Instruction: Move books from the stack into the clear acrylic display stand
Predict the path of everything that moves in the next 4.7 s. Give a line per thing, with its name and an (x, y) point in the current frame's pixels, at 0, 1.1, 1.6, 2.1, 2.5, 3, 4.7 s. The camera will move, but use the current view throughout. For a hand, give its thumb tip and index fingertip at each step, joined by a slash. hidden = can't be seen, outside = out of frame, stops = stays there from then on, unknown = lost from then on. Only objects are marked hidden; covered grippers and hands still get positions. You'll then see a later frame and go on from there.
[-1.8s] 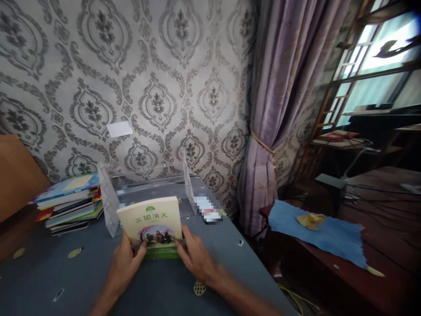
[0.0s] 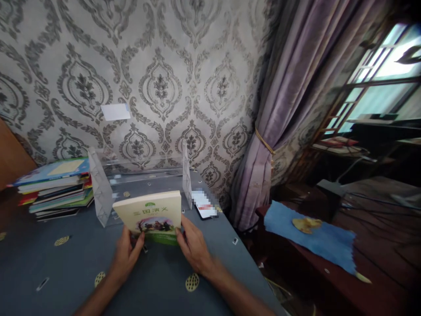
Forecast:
cream and green illustrated book: (153, 219) (153, 222) (162, 201) (166, 189) (162, 167) (165, 150) (171, 118)
right hand: (178, 229)/(171, 211) (177, 230)/(172, 213) (180, 208)/(175, 197) (183, 194)/(179, 186) (183, 177)/(179, 168) (185, 160)/(181, 152) (185, 129)/(183, 126)

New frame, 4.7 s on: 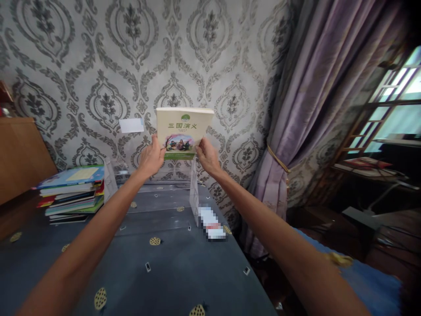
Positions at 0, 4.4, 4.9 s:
cream and green illustrated book: (182, 134) (175, 144) (176, 143)
left hand: (163, 150)/(157, 135) (159, 153)/(158, 141) (85, 178)/(87, 166)
right hand: (195, 145)/(193, 142) (196, 154)/(192, 148) (187, 208)/(178, 201)

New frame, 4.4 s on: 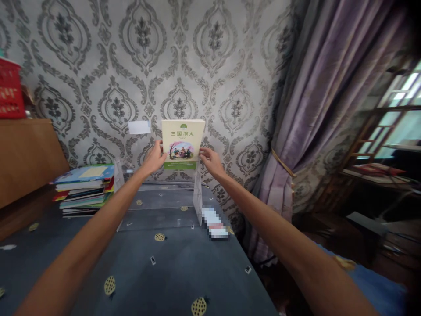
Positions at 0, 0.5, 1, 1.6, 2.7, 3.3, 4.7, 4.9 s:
blue fairy tale book: (86, 174) (86, 174) (86, 174) (81, 178) (64, 238) (103, 289) outside (153, 312)
left hand: (167, 153)/(166, 142) (99, 174)/(101, 163) (109, 179)/(104, 174) (77, 191)/(82, 185) (31, 284)/(73, 243) outside/(110, 295) (137, 282)/(139, 259) (133, 279)/(138, 256)
right hand: (202, 156)/(198, 150) (193, 206)/(184, 199) (176, 263)/(164, 263) (179, 269)/(168, 267) (173, 270)/(163, 274) (168, 276)/(158, 279) (160, 284)/(155, 274) (136, 292)/(133, 275)

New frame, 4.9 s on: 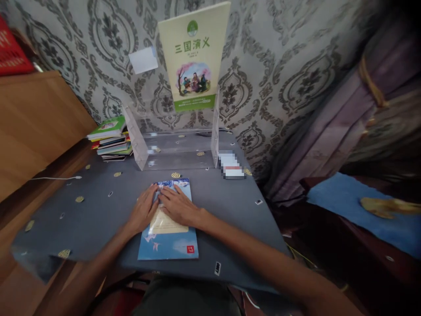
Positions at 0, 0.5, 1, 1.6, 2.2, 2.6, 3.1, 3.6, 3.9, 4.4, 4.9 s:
blue fairy tale book: (169, 219) (169, 219) (169, 219) (169, 219) (169, 219) (163, 201) stops
left hand: (157, 199)/(159, 187) (156, 198)/(162, 186) (164, 202)/(166, 188) (185, 212)/(193, 193) (179, 263)/(197, 257) (193, 222)/(200, 208) (184, 213)/(195, 208) (157, 238)/(172, 238) (150, 243)/(163, 243) stops
right hand: (160, 207)/(157, 198) (162, 202)/(162, 188) (187, 183)/(182, 178) (186, 182)/(181, 177) (182, 188)/(179, 182) (186, 182)/(180, 179) (197, 201)/(190, 200) (192, 212)/(187, 208) (162, 264)/(157, 240) (191, 234)/(186, 216) (190, 236)/(186, 218)

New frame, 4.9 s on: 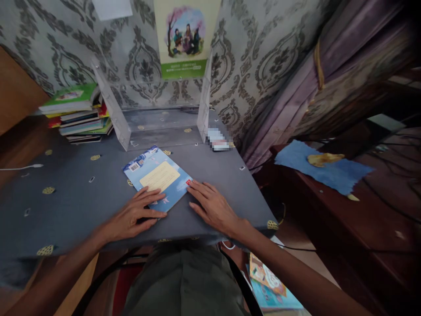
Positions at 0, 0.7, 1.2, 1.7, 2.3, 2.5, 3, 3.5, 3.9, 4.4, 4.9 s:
blue fairy tale book: (159, 177) (155, 182) (155, 183) (148, 202) (139, 210) (137, 209) (157, 163) (171, 184) stops
left hand: (153, 217)/(166, 216) (170, 223)/(182, 210) (172, 224)/(182, 211) (154, 248)/(169, 237) (105, 224)/(112, 225) (90, 180)/(101, 201) (159, 88)/(152, 113) (193, 130)/(183, 143) (177, 150)/(179, 150) (157, 165)/(156, 156) (152, 163)/(154, 153)
right hand: (191, 204)/(184, 190) (184, 215)/(175, 210) (171, 162)/(165, 156) (173, 200)/(169, 177) (178, 235)/(172, 218) (168, 239)/(160, 235) (171, 204)/(168, 209) (188, 203)/(181, 204) (191, 216)/(194, 194) (165, 192)/(156, 185) (175, 166)/(173, 157)

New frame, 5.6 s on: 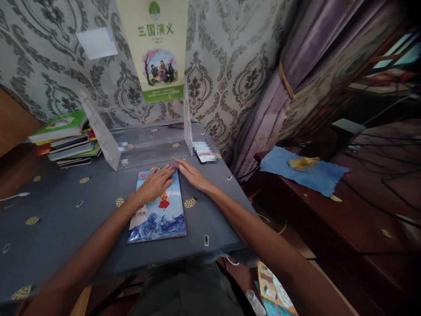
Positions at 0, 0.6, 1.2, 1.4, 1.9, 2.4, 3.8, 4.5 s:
left hand: (172, 180)/(176, 171) (173, 178)/(179, 172) (174, 187)/(181, 181) (173, 194)/(182, 188) (173, 212)/(184, 206) (171, 237)/(185, 231) (158, 258)/(169, 239) (130, 264)/(138, 248)
right hand: (178, 166)/(173, 160) (180, 163)/(174, 160) (178, 166)/(171, 164) (177, 168)/(170, 167) (174, 172)/(170, 169) (171, 185)/(167, 177) (193, 253)/(176, 235) (134, 279)/(132, 246)

